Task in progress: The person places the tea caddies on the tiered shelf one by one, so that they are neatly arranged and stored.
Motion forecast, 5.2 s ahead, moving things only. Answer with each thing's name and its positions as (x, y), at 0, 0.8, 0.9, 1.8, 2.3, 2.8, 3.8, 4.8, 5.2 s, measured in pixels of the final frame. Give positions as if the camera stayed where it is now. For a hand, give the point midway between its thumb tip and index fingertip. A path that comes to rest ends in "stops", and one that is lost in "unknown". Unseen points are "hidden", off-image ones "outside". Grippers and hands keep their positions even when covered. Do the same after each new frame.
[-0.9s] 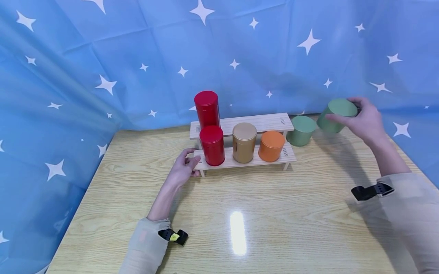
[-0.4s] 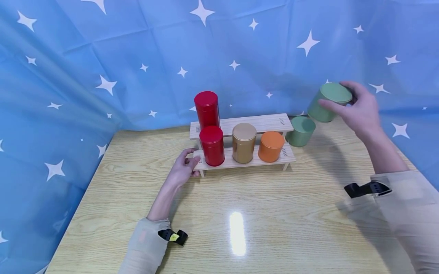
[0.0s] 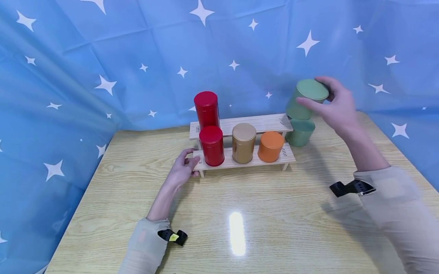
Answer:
green tea caddy: (307, 99) (259, 104) (255, 105) (238, 113) stops
green tea caddy: (300, 132) (300, 132) (300, 132) (300, 132) (300, 132) (300, 132) (300, 132) (301, 129) (313, 115)
right hand: (312, 90) (264, 94) (260, 95) (240, 106) (243, 104) (262, 102) (308, 111) (306, 121) (318, 105)

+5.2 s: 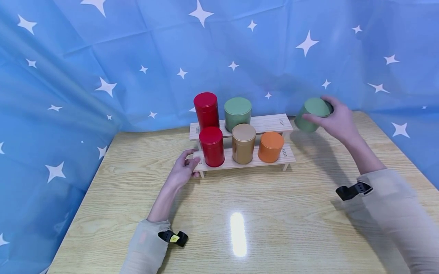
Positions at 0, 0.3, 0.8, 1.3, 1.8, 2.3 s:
green tea caddy: (312, 115) (316, 105) (295, 106) (275, 112) (268, 112) (268, 111)
right hand: (318, 105) (321, 96) (300, 96) (279, 102) (270, 102) (271, 102)

